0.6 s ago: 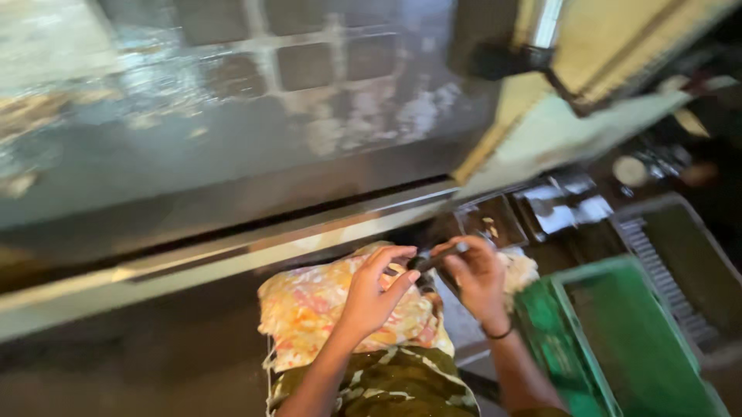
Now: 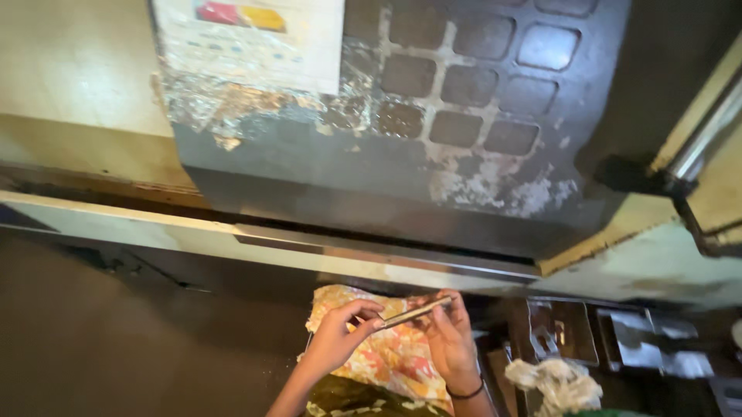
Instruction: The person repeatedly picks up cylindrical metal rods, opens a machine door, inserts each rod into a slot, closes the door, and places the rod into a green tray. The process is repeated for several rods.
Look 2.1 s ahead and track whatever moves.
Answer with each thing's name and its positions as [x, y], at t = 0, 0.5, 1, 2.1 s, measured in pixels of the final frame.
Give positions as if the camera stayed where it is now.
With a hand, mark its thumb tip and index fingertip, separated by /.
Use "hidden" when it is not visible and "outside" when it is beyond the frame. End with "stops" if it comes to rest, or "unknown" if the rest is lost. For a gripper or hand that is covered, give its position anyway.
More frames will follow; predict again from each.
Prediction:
cylindrical metal rod: [415, 312] [372, 289] [294, 322] [343, 292]
left hand: [379, 323]/[381, 311] [340, 307]/[339, 295] [257, 379]/[249, 355] [304, 325]/[303, 313]
right hand: [437, 308]/[437, 298] [406, 276]/[394, 268] [332, 283]/[307, 290] [377, 265]/[359, 271]

